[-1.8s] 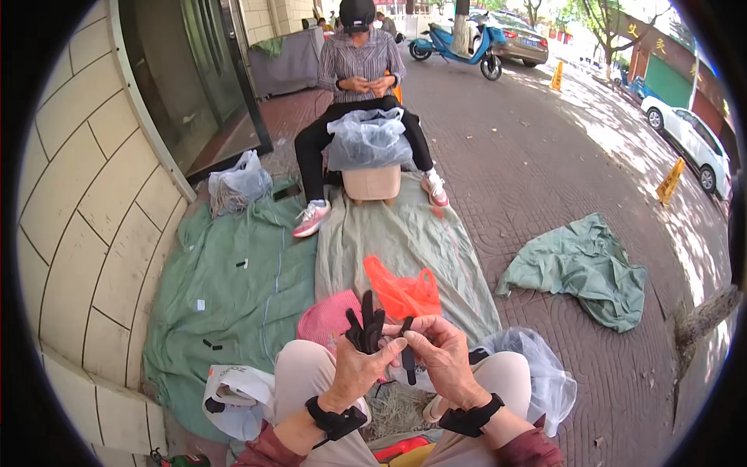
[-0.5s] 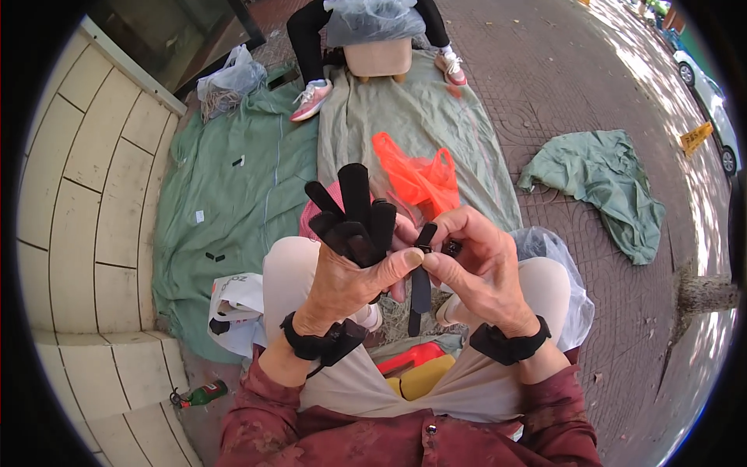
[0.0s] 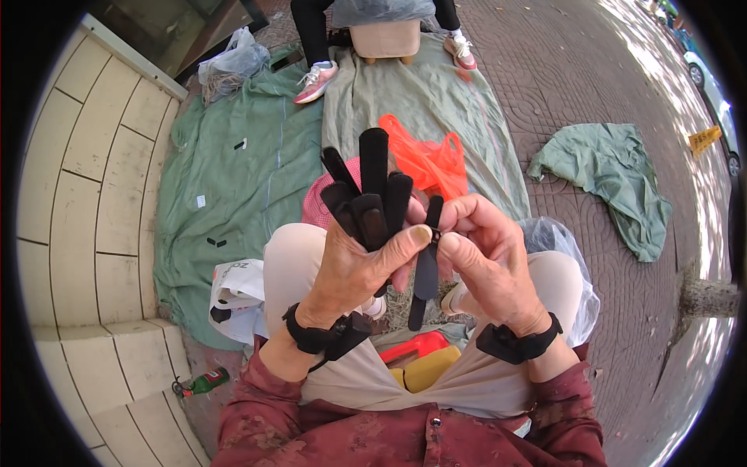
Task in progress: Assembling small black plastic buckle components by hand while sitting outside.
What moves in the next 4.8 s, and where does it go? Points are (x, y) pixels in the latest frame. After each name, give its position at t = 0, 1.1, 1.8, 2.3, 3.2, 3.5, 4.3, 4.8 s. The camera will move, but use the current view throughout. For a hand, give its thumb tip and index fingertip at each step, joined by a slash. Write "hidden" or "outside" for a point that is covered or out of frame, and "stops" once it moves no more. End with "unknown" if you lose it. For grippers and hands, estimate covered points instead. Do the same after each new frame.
bundle of black straps: (369, 204) (378, 200) (393, 207) (366, 197) (352, 183) (362, 193) (372, 199) (373, 195)
black strap with buckle: (427, 259) (433, 244) (450, 225) (436, 233) (418, 250) (421, 236) (427, 229) (428, 244)
left hand: (428, 229)/(421, 215) (428, 223)/(423, 205) (443, 236)/(435, 213) (401, 210)/(403, 210) (381, 187)/(396, 209) (402, 199)/(404, 218) (420, 213)/(425, 222) (408, 202)/(414, 212)
right hand: (442, 243)/(442, 222) (444, 242)/(436, 222) (454, 232)/(451, 209) (441, 252)/(440, 224) (426, 279)/(432, 265) (423, 256)/(430, 246) (429, 246)/(435, 243) (432, 262)/(436, 256)

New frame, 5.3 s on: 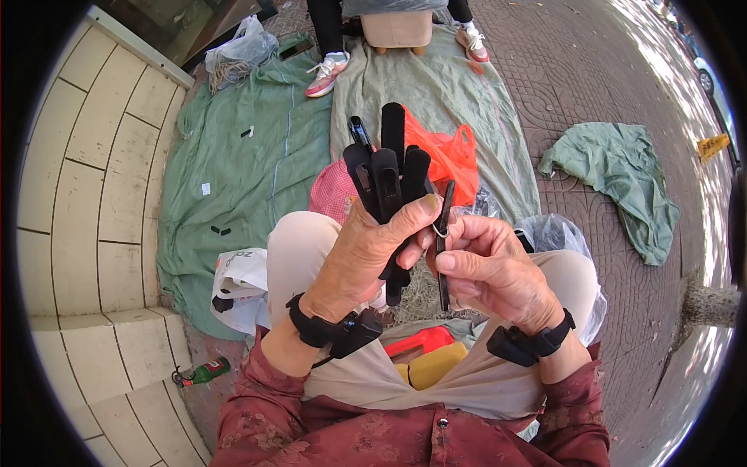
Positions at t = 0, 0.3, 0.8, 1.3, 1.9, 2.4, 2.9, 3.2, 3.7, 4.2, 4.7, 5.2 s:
bundle of black straps: (386, 181) (384, 182) (391, 185) (381, 183) (398, 205) (406, 201) (416, 210) (413, 209) (391, 189) (415, 199) (402, 188) (390, 182)
black strap with buckle: (442, 239) (437, 237) (452, 226) (450, 221) (463, 231) (465, 226) (463, 222) (459, 224) (455, 258) (461, 260) (457, 258) (452, 261)
left hand: (428, 197)/(437, 206) (437, 201)/(427, 209) (442, 200)/(442, 209) (428, 193)/(437, 202) (445, 220)/(448, 220) (456, 241)/(443, 224) (465, 253)/(448, 227) (451, 241)/(449, 228) (422, 202)/(453, 228) (462, 236)/(448, 230) (450, 222)/(440, 212) (442, 211)/(434, 205)
right hand: (444, 259)/(448, 255) (453, 232)/(454, 221) (479, 229)/(475, 217) (477, 221)/(473, 212) (485, 213)/(479, 220) (482, 212)/(481, 225) (482, 208)/(483, 224) (476, 215)/(474, 229) (483, 219)/(482, 230) (471, 210)/(465, 228) (463, 217)/(446, 246) (452, 235)/(436, 259)

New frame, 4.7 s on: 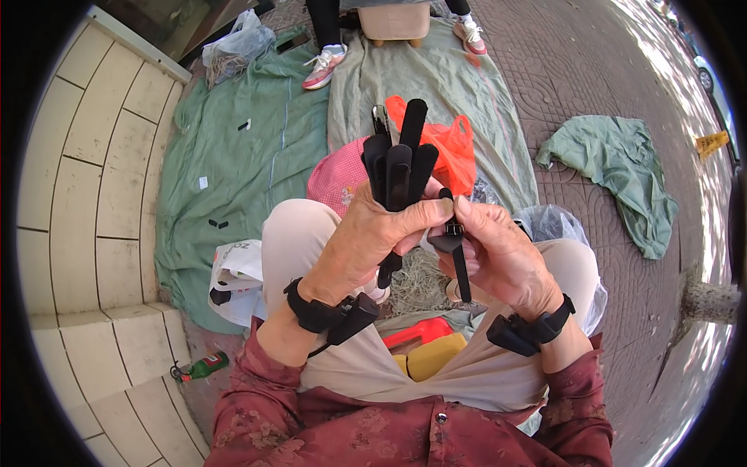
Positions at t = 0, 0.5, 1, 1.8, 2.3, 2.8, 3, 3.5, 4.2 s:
bundle of black straps: (398, 172) (386, 166) (381, 164) (387, 167) (378, 164) (374, 164) (373, 164) (370, 166) (375, 159)
black strap with buckle: (454, 242) (449, 244) (452, 238) (451, 236) (449, 234) (451, 233) (451, 233) (452, 233) (444, 226)
left hand: (446, 206)/(437, 196) (438, 195)/(431, 188) (435, 186)/(427, 184) (448, 194)/(429, 186) (438, 183)/(426, 180) unknown
right hand: (459, 201)/(443, 230) (449, 217)/(433, 242) (450, 199)/(435, 239) (457, 203)/(431, 228) (452, 211)/(427, 222) (449, 208)/(433, 238) (452, 206)/(429, 238) (448, 206)/(433, 237) (462, 202)/(444, 205)

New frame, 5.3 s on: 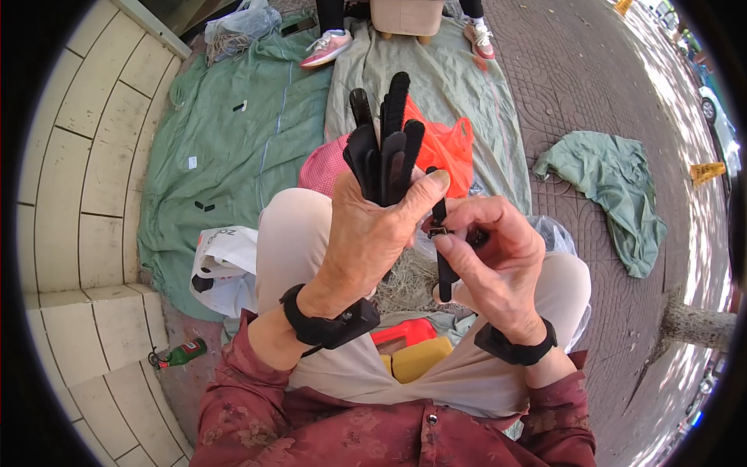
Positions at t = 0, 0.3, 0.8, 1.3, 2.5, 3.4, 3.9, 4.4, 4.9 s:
bundle of black straps: (383, 158) (383, 162) (395, 179) (416, 188) (410, 194) (395, 192) (400, 193) (408, 191) (415, 170)
black strap with buckle: (441, 236) (456, 217) (458, 212) (465, 212) (470, 218) (469, 220) (474, 215) (463, 209) (459, 210)
left hand: (445, 178)/(432, 194) (447, 177)/(427, 204) (456, 182)/(439, 206) (465, 191)/(446, 214) (454, 201)/(446, 209) (453, 201)/(441, 216) (457, 204)/(447, 217) (457, 202)/(449, 208) (450, 192)/(442, 192)
right hand: (439, 243)/(450, 227) (458, 231)/(467, 212) (463, 223)/(468, 210) (467, 219)/(472, 210) (472, 221)/(471, 208) (471, 227)/(473, 211) (473, 220)/(471, 201) (460, 206)/(457, 194) (466, 201)/(457, 190)

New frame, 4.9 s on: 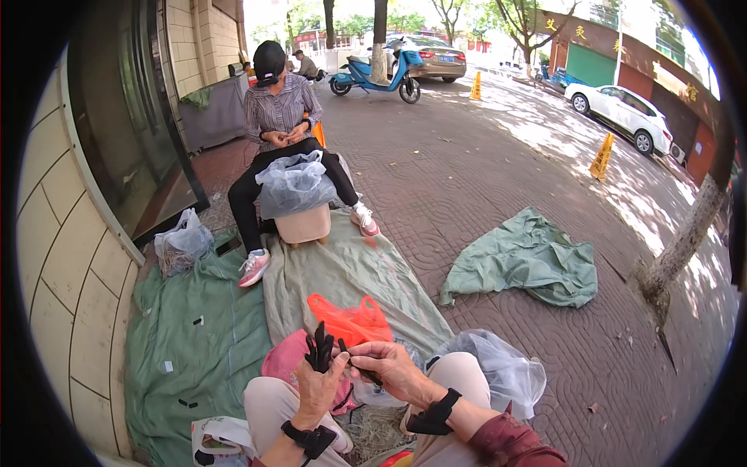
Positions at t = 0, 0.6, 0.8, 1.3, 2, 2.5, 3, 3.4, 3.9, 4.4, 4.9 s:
bundle of black straps: (320, 350) (308, 353) (304, 358) (311, 351) (306, 356) (319, 359) (303, 348) (304, 351) (309, 359) (298, 358) (296, 357)
black strap with buckle: (355, 363) (347, 367) (346, 376) (352, 372) (352, 373) (355, 375) (339, 363) (346, 366) (347, 369) (346, 366) (343, 363)
right hand: (353, 357)/(348, 352) (346, 361)/(344, 358) (344, 366)/(343, 364) (348, 359)/(346, 360) (350, 363)/(350, 359) (351, 363)/(352, 361) (357, 357)/(347, 352) (353, 362)/(348, 353) (353, 364)/(350, 357) (352, 369)/(348, 357) (352, 373)/(352, 356)

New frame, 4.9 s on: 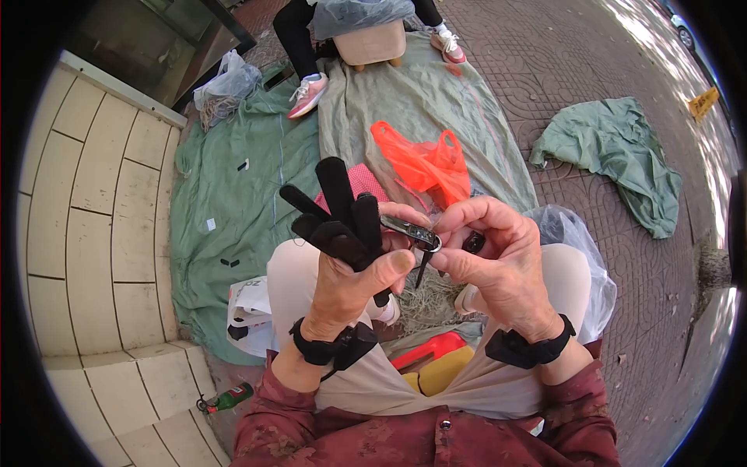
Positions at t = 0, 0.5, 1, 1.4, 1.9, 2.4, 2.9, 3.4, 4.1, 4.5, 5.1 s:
bundle of black straps: (343, 224) (337, 220) (362, 237) (379, 246) (359, 222) (372, 225) (379, 230) (357, 206) (375, 210) (378, 215) (388, 221)
left hand: (409, 244)/(417, 224) (409, 229)/(407, 223) (417, 238)/(413, 227) (419, 243)/(420, 226) (422, 236)/(421, 231) (427, 237)/(426, 234) (422, 232)/(420, 224) (413, 221)/(410, 226) (422, 224)/(419, 230) (427, 229)/(421, 231) (432, 233)/(428, 235)
right hand: (435, 259)/(440, 228) (431, 256)/(432, 237) (430, 253)/(436, 250) (430, 255)/(432, 267) (435, 247)/(430, 247) (440, 246)/(434, 241) (436, 243)/(431, 236) (432, 247)/(427, 236) (433, 247)/(430, 236) (438, 239)/(433, 233) (444, 239)/(436, 231)

